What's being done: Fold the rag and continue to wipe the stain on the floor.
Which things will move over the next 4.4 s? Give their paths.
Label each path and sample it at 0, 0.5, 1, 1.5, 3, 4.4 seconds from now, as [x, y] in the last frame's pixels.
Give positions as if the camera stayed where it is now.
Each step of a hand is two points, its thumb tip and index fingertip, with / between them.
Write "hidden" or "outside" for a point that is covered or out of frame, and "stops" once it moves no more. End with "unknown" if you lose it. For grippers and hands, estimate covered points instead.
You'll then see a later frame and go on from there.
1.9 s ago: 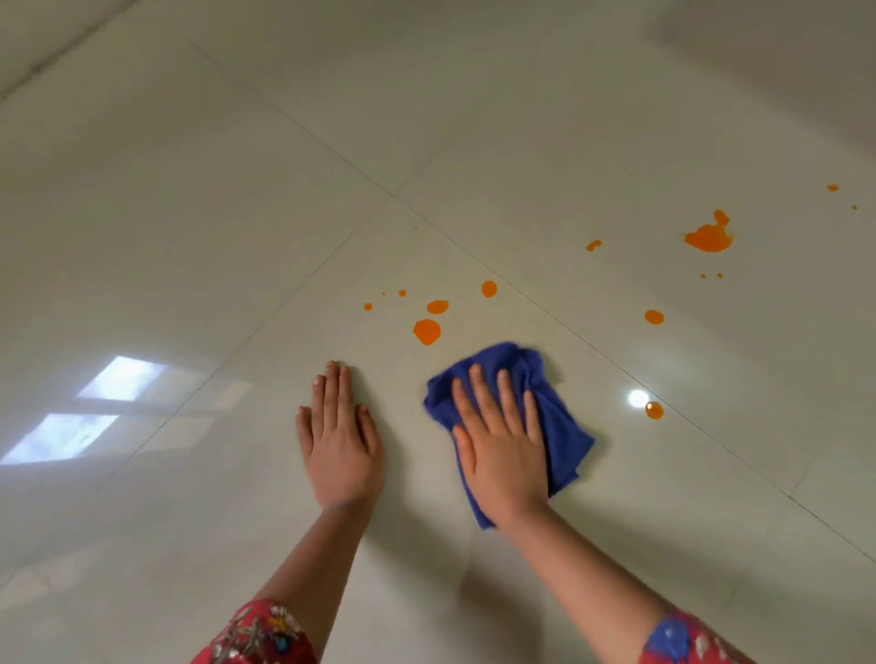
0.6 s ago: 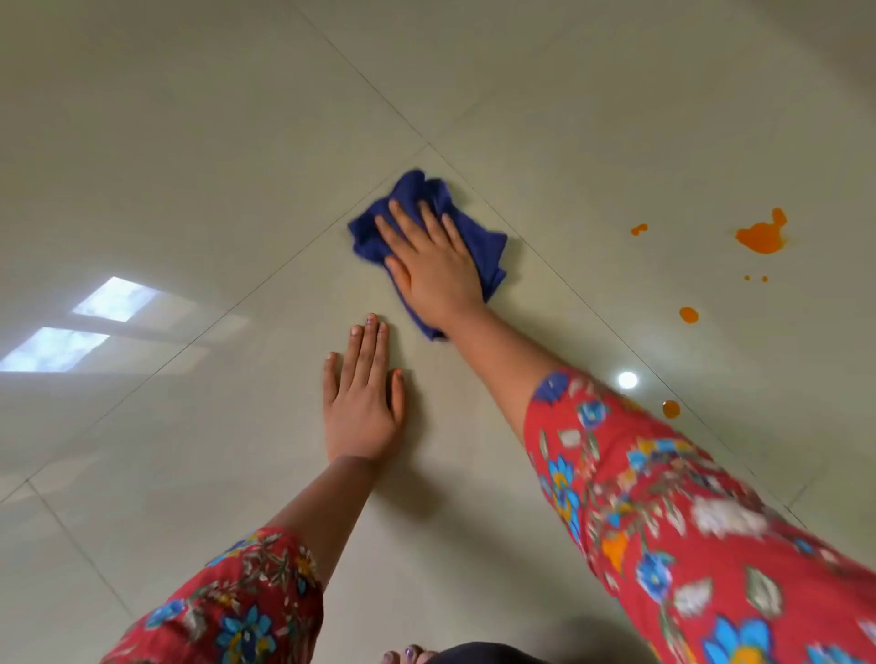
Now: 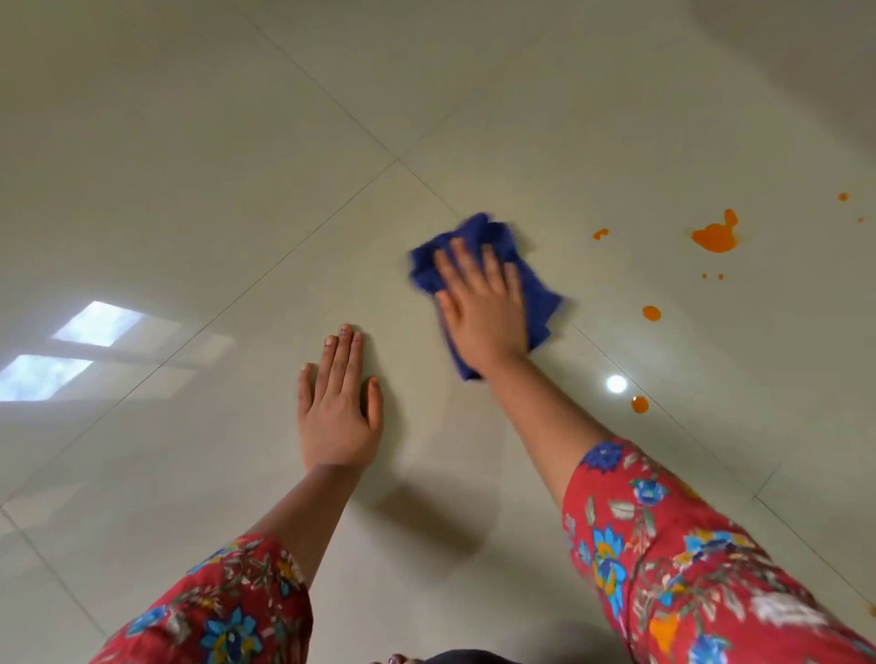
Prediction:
blue cloth rag: [480, 290] [542, 333] [620, 425] [605, 424] [676, 334] [701, 323]
left hand: [367, 381]/[352, 335] [368, 382]/[365, 338] [498, 397]/[489, 343] [506, 403]/[488, 344] [561, 356]/[544, 306] [567, 361]/[544, 306]
right hand: [448, 290]/[454, 255] [503, 324]/[518, 289] [585, 401]/[607, 367] [570, 412]/[577, 372] [636, 324]/[639, 287] [663, 307]/[681, 273]

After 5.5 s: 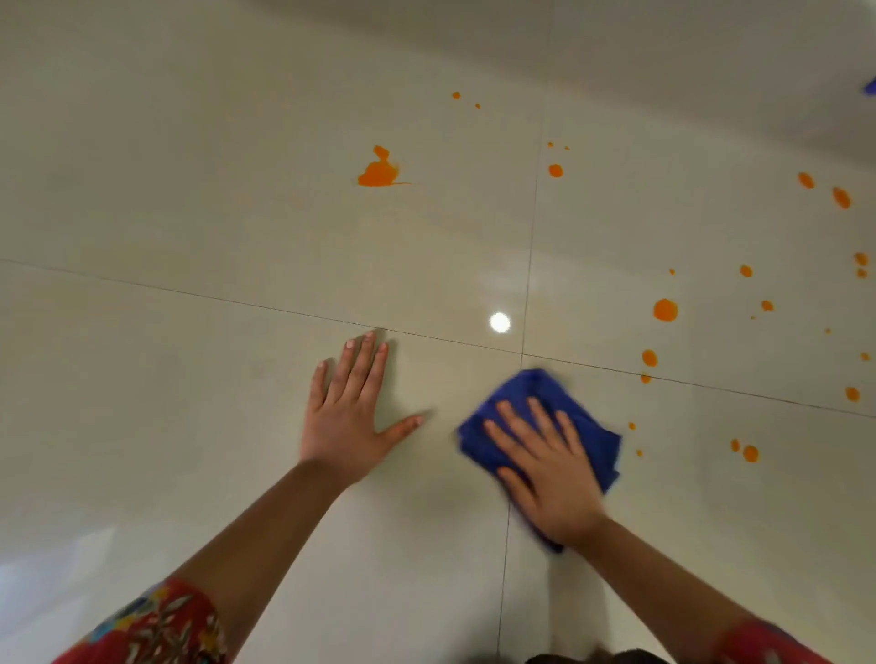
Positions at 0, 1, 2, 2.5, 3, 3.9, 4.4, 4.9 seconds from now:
blue cloth rag: [539, 449] [670, 517] [780, 503] [740, 449] [727, 434] [612, 413] [679, 325] [676, 289]
left hand: [421, 417]/[376, 343] [471, 432]/[445, 353] [569, 441]/[532, 368] [567, 439]/[535, 366] [568, 439]/[534, 366] [563, 437]/[532, 366] [596, 395]/[571, 326] [620, 424]/[586, 337]
right hand: [500, 464]/[492, 416] [628, 512]/[624, 463] [736, 489]/[739, 449] [704, 435]/[706, 399] [688, 429]/[690, 391] [579, 428]/[570, 386] [637, 320]/[642, 290] [646, 285]/[651, 257]

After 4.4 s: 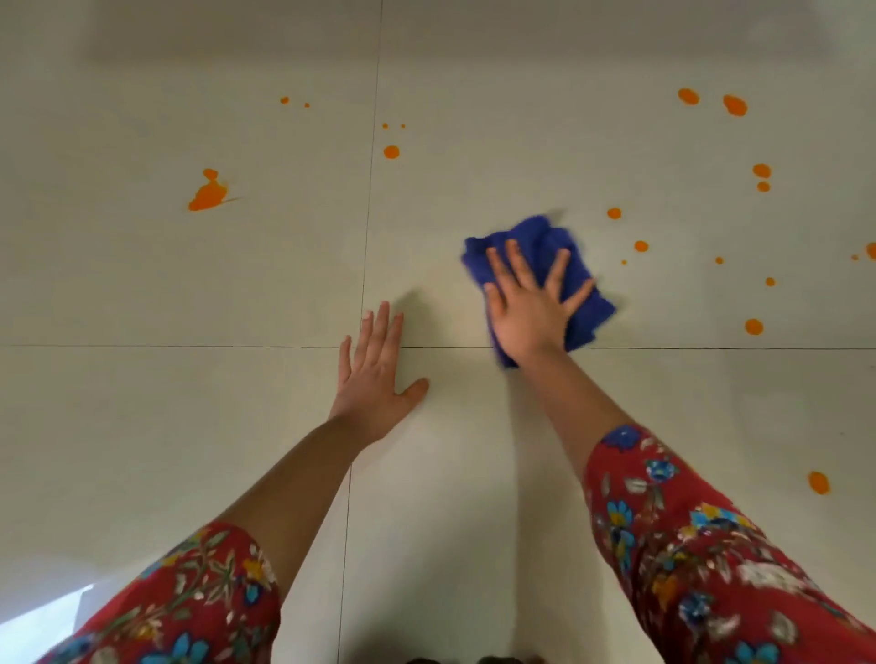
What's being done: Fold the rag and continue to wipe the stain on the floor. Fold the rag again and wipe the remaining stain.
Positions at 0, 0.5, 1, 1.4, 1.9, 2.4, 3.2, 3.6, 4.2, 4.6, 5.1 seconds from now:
blue cloth rag: [535, 286] [534, 248] [527, 280] [515, 329] [496, 402] [528, 265] outside [251, 32] [333, 58] [329, 58] [372, 57]
left hand: [427, 376]/[395, 310] [469, 402]/[423, 317] [467, 399]/[422, 316] [458, 391]/[420, 313] [405, 403]/[400, 374] [434, 117]/[418, 90] outside outside [296, 2]/outside outside [312, 106]/[363, 85]
right hand: [487, 289]/[493, 256] [498, 251]/[504, 219] [493, 287]/[497, 254] [482, 332]/[479, 300] [493, 361]/[465, 351] [593, 197]/[553, 204] outside outside outside outside outside

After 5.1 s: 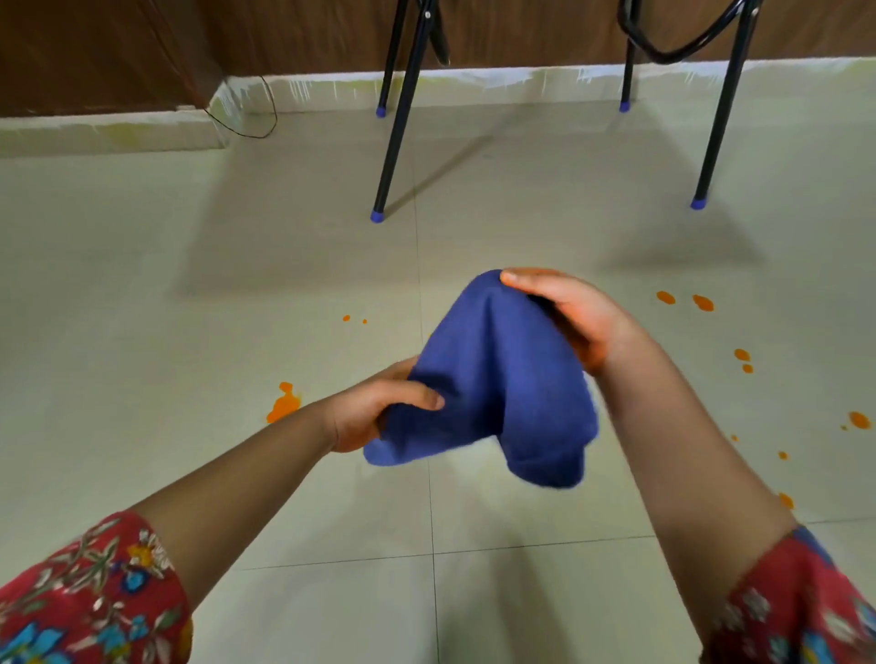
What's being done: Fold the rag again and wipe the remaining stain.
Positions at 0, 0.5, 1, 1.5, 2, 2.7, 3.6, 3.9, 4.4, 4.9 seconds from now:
blue cloth rag: [493, 381] [442, 429] [466, 398] [471, 385] [457, 465] [452, 391] [444, 352] [469, 354] [401, 363] [356, 354]
left hand: [444, 407]/[469, 376] [424, 362]/[432, 381] [406, 376]/[414, 337] [405, 339]/[410, 339] [416, 439]/[407, 401] [384, 377]/[404, 370] [394, 425]/[366, 368] [393, 422]/[367, 366] [278, 432]/[246, 402] [267, 442]/[239, 411]
right hand: [495, 275]/[502, 293] [503, 378]/[492, 387] [527, 379]/[510, 331] [513, 349]/[490, 359] [491, 433]/[487, 402] [493, 380]/[500, 378] [417, 345]/[423, 325] [445, 347]/[449, 327] [374, 359]/[376, 337] [329, 357]/[323, 335]

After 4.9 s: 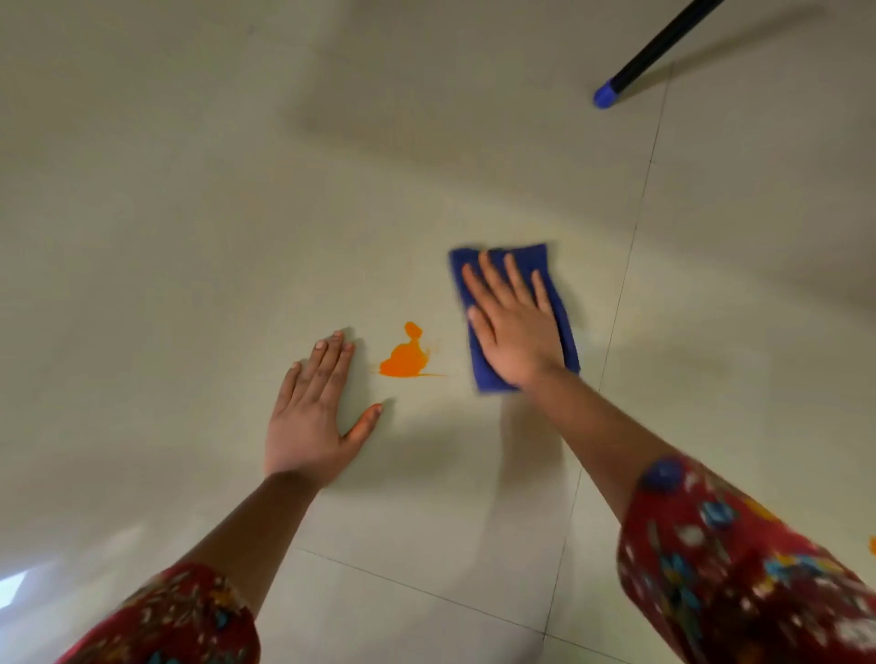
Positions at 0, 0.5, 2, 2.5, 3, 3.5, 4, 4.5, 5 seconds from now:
blue cloth rag: [513, 318] [463, 382] [460, 361] [399, 359] [436, 342] [572, 262] [590, 393] [562, 464] [555, 524]
left hand: [373, 402]/[345, 342] [349, 395]/[328, 344] [266, 478]/[250, 428] [260, 478]/[248, 430] [318, 398]/[307, 357] [430, 383]/[432, 337] stops
right hand: [477, 308]/[475, 269] [426, 387]/[409, 347] [415, 354]/[410, 312] [358, 363]/[355, 318] [402, 349]/[381, 315] [537, 246]/[543, 212] [552, 389]/[539, 347] [526, 477]/[501, 435] [517, 546]/[485, 502]

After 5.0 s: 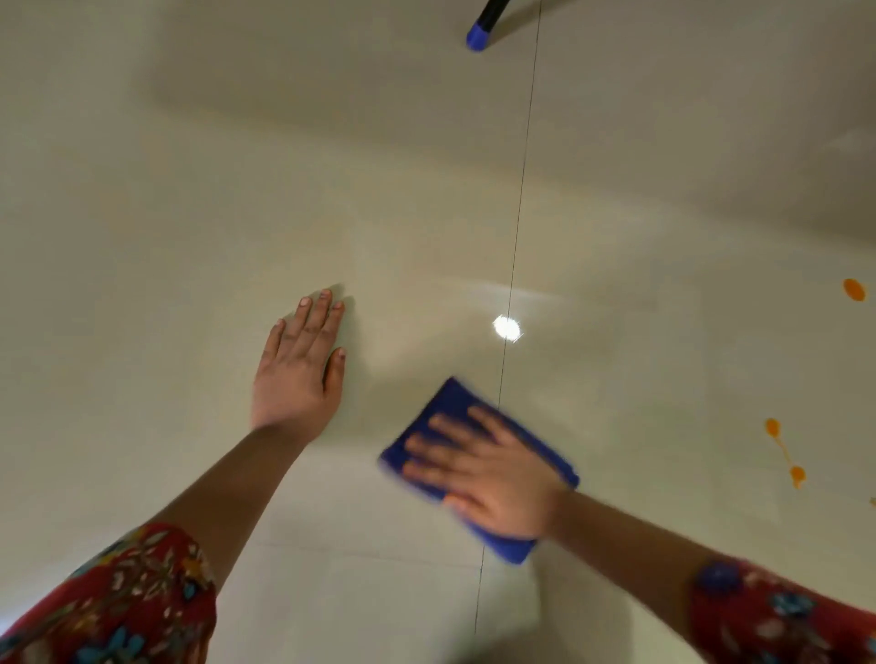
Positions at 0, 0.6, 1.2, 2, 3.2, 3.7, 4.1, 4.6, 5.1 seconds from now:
blue cloth rag: [479, 468] [664, 369] [699, 361] [653, 565] outside outside outside outside outside
left hand: [333, 351]/[332, 302] [479, 405]/[475, 349] [497, 425]/[497, 365] [506, 436]/[499, 370] [759, 616]/[781, 553] outside/[843, 614] outside/[841, 614] outside/[874, 616] outside/[854, 611]
right hand: [446, 497]/[409, 461] [627, 348]/[631, 307] [682, 333]/[709, 305] [609, 557]/[604, 504] outside/[781, 647] outside outside outside outside

